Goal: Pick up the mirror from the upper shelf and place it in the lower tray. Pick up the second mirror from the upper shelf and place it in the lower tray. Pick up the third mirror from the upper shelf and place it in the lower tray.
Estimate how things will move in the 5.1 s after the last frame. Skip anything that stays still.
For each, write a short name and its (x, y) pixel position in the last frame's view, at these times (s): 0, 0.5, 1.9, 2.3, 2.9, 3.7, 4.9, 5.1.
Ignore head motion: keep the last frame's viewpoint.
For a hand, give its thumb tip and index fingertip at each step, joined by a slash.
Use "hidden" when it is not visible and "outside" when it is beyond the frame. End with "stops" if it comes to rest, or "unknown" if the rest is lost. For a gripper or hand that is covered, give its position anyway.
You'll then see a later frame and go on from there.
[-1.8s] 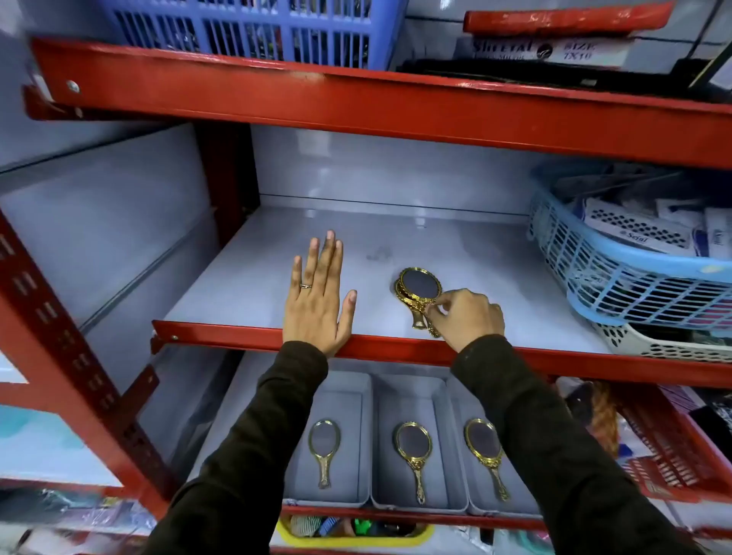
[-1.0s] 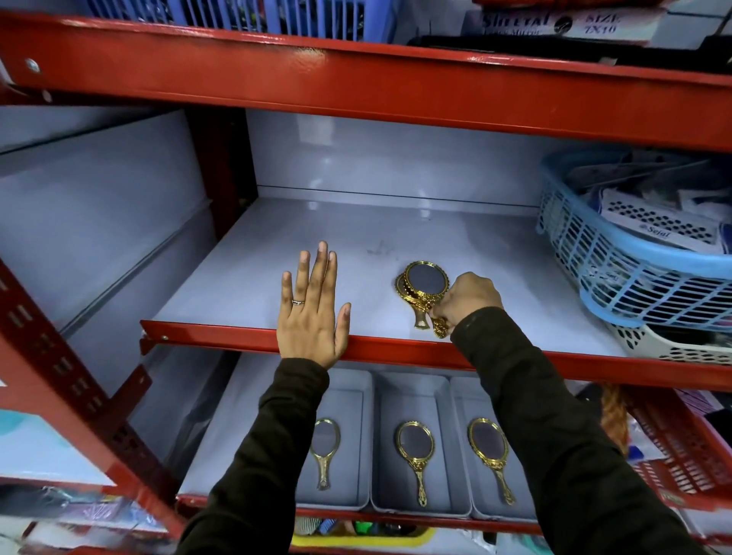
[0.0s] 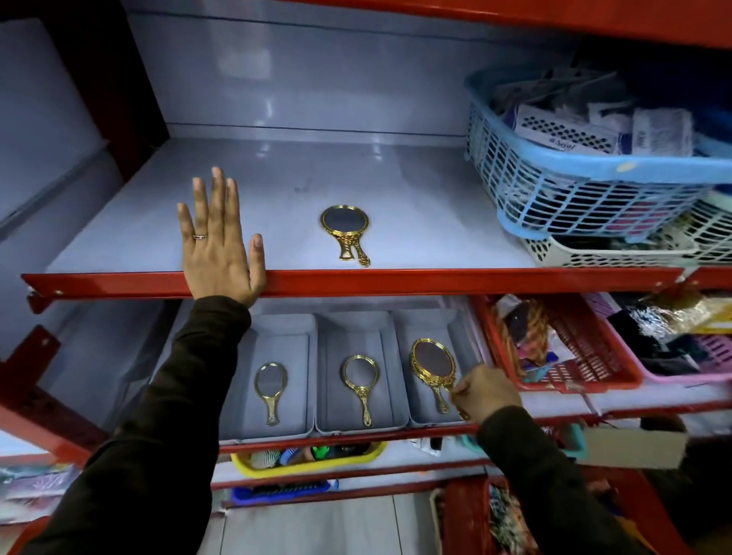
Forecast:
medium round gold hand mirror: (347, 224) (347, 224) (344, 221) (346, 222) (365, 305) (362, 366) stops
small oval gold hand mirror: (345, 248) (345, 248) (345, 248) (345, 248) (345, 248) (345, 248) (340, 226) (339, 216)
right hand: (454, 397)/(458, 404) (450, 383)/(449, 384) (354, 247)/(376, 235) (348, 240)/(379, 232) (398, 380)/(414, 373) (383, 382)/(386, 384) (339, 240)/(366, 230) (337, 239)/(366, 236)

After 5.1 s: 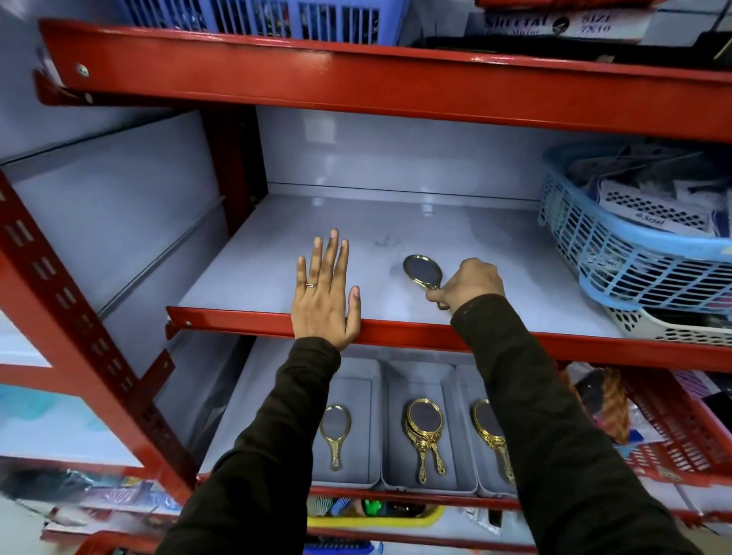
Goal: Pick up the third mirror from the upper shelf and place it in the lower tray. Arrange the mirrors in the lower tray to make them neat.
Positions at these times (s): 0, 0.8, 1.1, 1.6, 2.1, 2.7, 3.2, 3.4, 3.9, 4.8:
small oval gold hand mirror: (424, 274) (342, 418) (337, 422) stops
left hand: (352, 287)/(336, 240) (352, 285)/(336, 242) (353, 285)/(337, 241) (354, 287)/(340, 242) (413, 384)/(416, 336) (509, 425)/(495, 412) (499, 425)/(503, 445) (498, 426)/(504, 448) (485, 411)/(480, 431) (429, 409)/(433, 415)
right hand: (425, 295)/(450, 294) (350, 442)/(366, 430) (350, 445)/(360, 428) (367, 405)/(384, 398) (457, 422)/(478, 397) (542, 441)/(527, 445) (517, 439)/(497, 455) (518, 441)/(496, 455) (531, 423)/(515, 435) (500, 411)/(485, 420)

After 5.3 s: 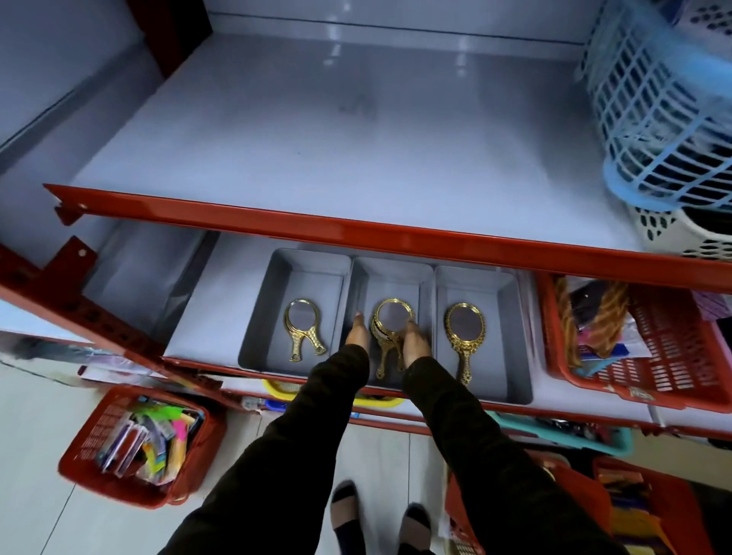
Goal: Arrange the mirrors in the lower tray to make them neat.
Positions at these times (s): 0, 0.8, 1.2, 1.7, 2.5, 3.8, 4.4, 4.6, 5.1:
left hand: (363, 315)/(368, 330) (369, 306)/(378, 319) (372, 308)/(389, 327) (373, 317)/(385, 330) (371, 320)/(379, 336) (275, 307)/(298, 330) (271, 302)/(289, 317) (280, 299)/(295, 319) (273, 301)/(290, 318)
right hand: (413, 316)/(401, 335) (413, 318)/(400, 331) (404, 321)/(390, 332) (406, 334)/(394, 343) (412, 339)/(403, 349) (310, 310)/(312, 329) (315, 305)/(310, 318) (312, 306)/(308, 317) (314, 317)/(312, 327)

